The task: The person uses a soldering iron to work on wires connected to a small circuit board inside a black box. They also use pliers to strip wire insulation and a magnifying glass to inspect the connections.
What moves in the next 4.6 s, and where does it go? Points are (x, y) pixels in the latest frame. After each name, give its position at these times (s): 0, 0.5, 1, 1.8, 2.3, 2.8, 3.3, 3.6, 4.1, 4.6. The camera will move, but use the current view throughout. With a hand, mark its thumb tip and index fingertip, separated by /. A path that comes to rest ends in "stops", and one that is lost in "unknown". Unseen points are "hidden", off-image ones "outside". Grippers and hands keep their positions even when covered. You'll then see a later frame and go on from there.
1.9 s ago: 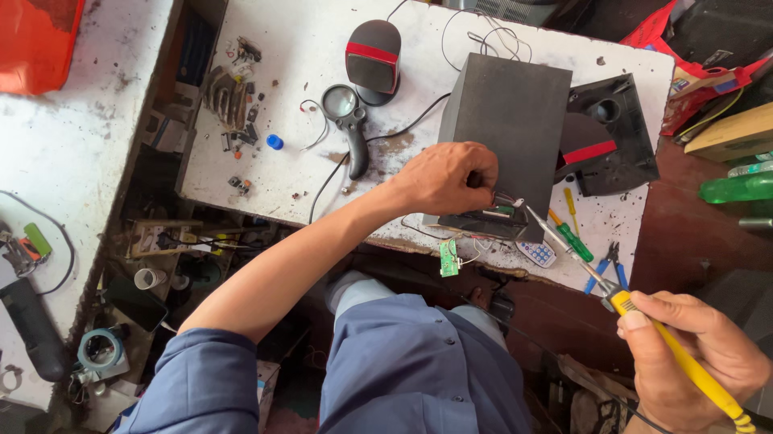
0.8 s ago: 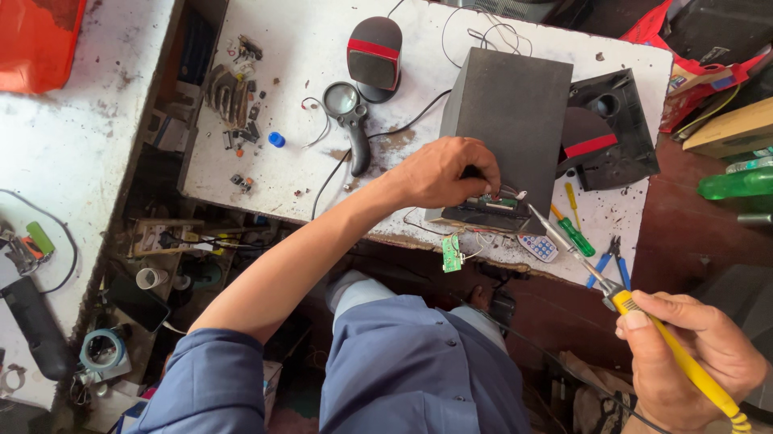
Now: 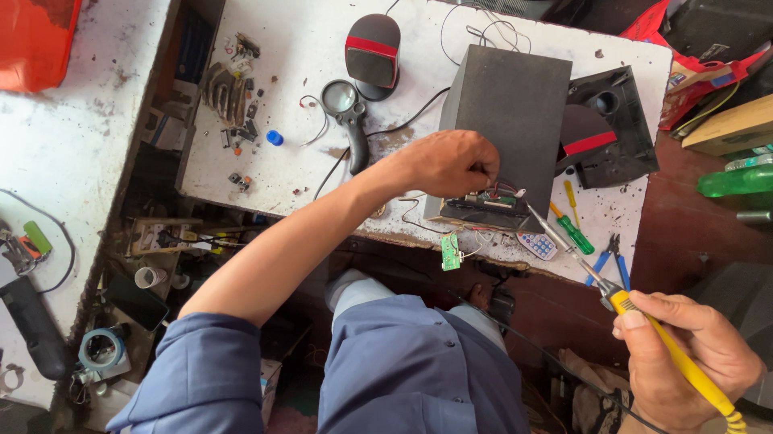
yellow soldering iron: (651, 324) (654, 325) (651, 322) (640, 320) (641, 320) (643, 322) (615, 300) (599, 291) (587, 286) (574, 281)
right hand: (634, 306)/(643, 302) (636, 308)/(646, 306) (633, 302)/(642, 300) (620, 301)/(629, 296) (621, 304)/(635, 294) (619, 302)/(631, 292) (593, 285)/(603, 270) (580, 277)/(585, 266) (564, 271)/(571, 255) (551, 267)/(559, 251)

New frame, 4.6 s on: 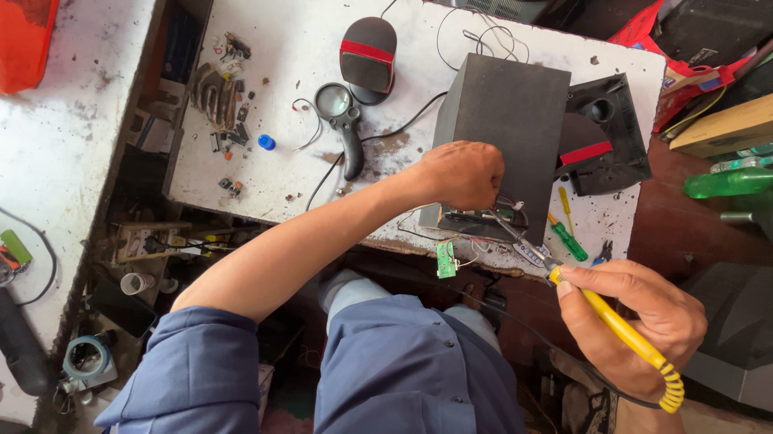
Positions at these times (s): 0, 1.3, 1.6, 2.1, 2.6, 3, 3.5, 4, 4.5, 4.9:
yellow soldering iron: (587, 297) (587, 294) (595, 300) (629, 313) (635, 320) (637, 323) (641, 327) (647, 331) stops
left hand: (482, 192)/(486, 196) (481, 195)/(487, 198) (485, 199)/(486, 198) (483, 198)/(484, 198) (483, 197)/(484, 196) (481, 201)/(480, 197) (483, 205)/(483, 200) (474, 207)/(485, 208) (472, 221)/(465, 212) (465, 215)/(485, 214)
right hand: (563, 281)/(572, 266) (564, 276)/(572, 261) (571, 284)/(580, 268) (606, 291)/(615, 282) (613, 298)/(625, 290) (619, 300)/(629, 298) (623, 305)/(633, 300) (628, 311)/(639, 306) stops

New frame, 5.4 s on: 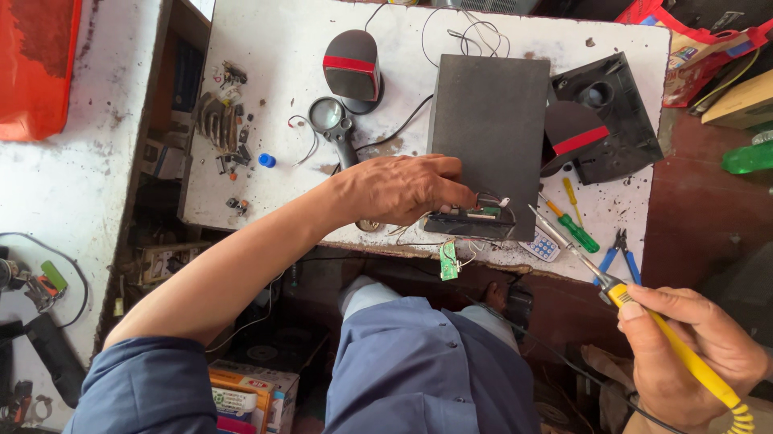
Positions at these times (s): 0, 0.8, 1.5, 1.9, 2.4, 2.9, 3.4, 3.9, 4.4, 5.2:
yellow soldering iron: (650, 318) (651, 318) (655, 320) (664, 324) (658, 330) (654, 330) (658, 327) (656, 322) (645, 318) (573, 294)
left hand: (439, 203)/(470, 208) (453, 208)/(474, 206) (454, 211)/(477, 205) (455, 184)/(464, 167) (464, 189)/(455, 187) (466, 198)/(467, 193) (463, 195)/(465, 193) (462, 197)/(465, 195) (459, 199)/(463, 198) (458, 199)/(461, 200)
right hand: (632, 296)/(640, 293) (633, 299)/(642, 295) (635, 298)/(645, 297) (649, 303)/(653, 303) (642, 309)/(648, 307) (637, 307)/(642, 305) (641, 306)/(646, 304) (638, 303)/(645, 299) (624, 298)/(633, 294) (557, 277)/(563, 272)

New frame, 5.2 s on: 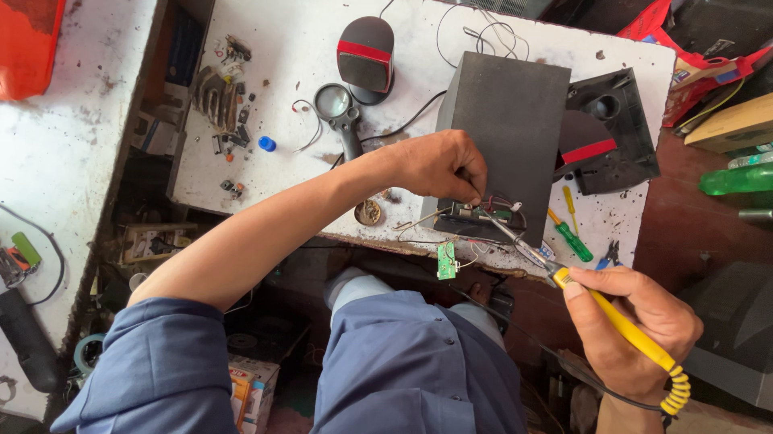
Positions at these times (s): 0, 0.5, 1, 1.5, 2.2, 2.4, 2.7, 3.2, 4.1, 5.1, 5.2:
yellow soldering iron: (589, 298) (587, 295) (577, 302) (574, 301) (608, 306) (616, 306) (623, 308) (628, 312) (302, 251) (224, 154) (223, 163)
left hand: (472, 201)/(475, 202) (473, 201)/(475, 202) (473, 200)/(475, 201) (474, 199)/(476, 201) (473, 198)/(477, 200) (472, 197)/(476, 198) (471, 196)/(475, 197) (475, 191)/(473, 189) (313, 279)/(322, 271) (250, 166)/(232, 157) (303, 156)/(286, 147)
right hand: (574, 281)/(580, 276) (571, 278)/(579, 275) (558, 283)/(568, 278) (557, 282)/(564, 275) (588, 287)/(602, 279) (598, 283)/(612, 278) (609, 285)/(623, 277) (615, 297)/(629, 290) (352, 301)/(351, 255) (475, 291)/(477, 285) (473, 286)/(477, 280)

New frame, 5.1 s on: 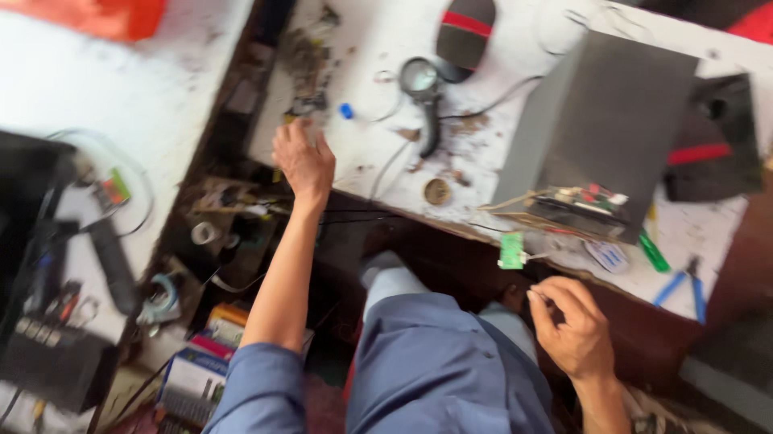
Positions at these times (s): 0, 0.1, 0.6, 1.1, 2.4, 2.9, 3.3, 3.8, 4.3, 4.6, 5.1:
yellow soldering iron: (290, 118) (288, 127) (288, 127) (288, 127) (288, 127) (288, 127) (288, 127) (288, 127) (288, 127) (288, 127) (277, 130)
black magnifying glass: (426, 101) (426, 101) (416, 103) (584, 254) (603, 252) (596, 258) (591, 259) (587, 258) (411, 118) (404, 92) (404, 92)
left hand: (319, 133)/(304, 122) (373, 131)/(358, 120) (430, 106)/(421, 114) (567, 306)/(556, 268) (592, 298)/(588, 258) (587, 301)/(583, 262) (585, 299)/(583, 256) (583, 296)/(578, 262) (426, 127)/(412, 135) (353, 118)/(358, 117) (269, 154)/(258, 155)
right hand: (532, 291)/(536, 285) (531, 286)/(536, 280) (569, 288)/(575, 281) (605, 278)/(612, 271) (617, 277)/(623, 272) (618, 277)/(624, 270) (615, 277)/(622, 270) (618, 278)/(625, 272) (547, 281)/(552, 274) (496, 276)/(502, 268) (409, 274)/(410, 263)

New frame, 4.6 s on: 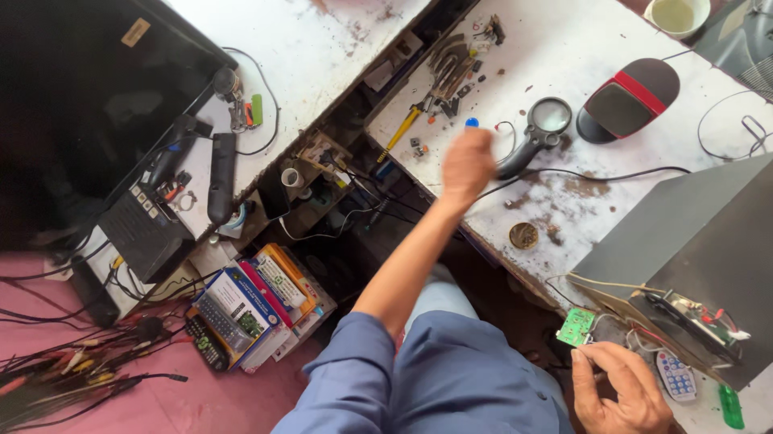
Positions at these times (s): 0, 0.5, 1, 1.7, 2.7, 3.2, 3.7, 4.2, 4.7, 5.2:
yellow soldering iron: (411, 118) (405, 120) (458, 215) (552, 307) (476, 204) (466, 189) (467, 182) (480, 190) (492, 191) (490, 189)
left hand: (487, 138)/(490, 139) (394, 138)/(384, 136) (444, 257)/(433, 249) (443, 254)/(439, 260) (395, 230)/(394, 237) (375, 210)/(373, 217) (379, 210)/(378, 217) (379, 201)/(377, 208) (384, 193)/(382, 200) (380, 191)/(379, 198)
right hand: (577, 350)/(589, 346) (495, 308)/(501, 298) (430, 227)/(434, 211) (542, 306)/(552, 288) (453, 192)/(462, 181) (442, 173)/(448, 165) (441, 166)/(449, 159) (458, 174)/(466, 164) (472, 175)/(482, 164) (469, 171)/(478, 161)

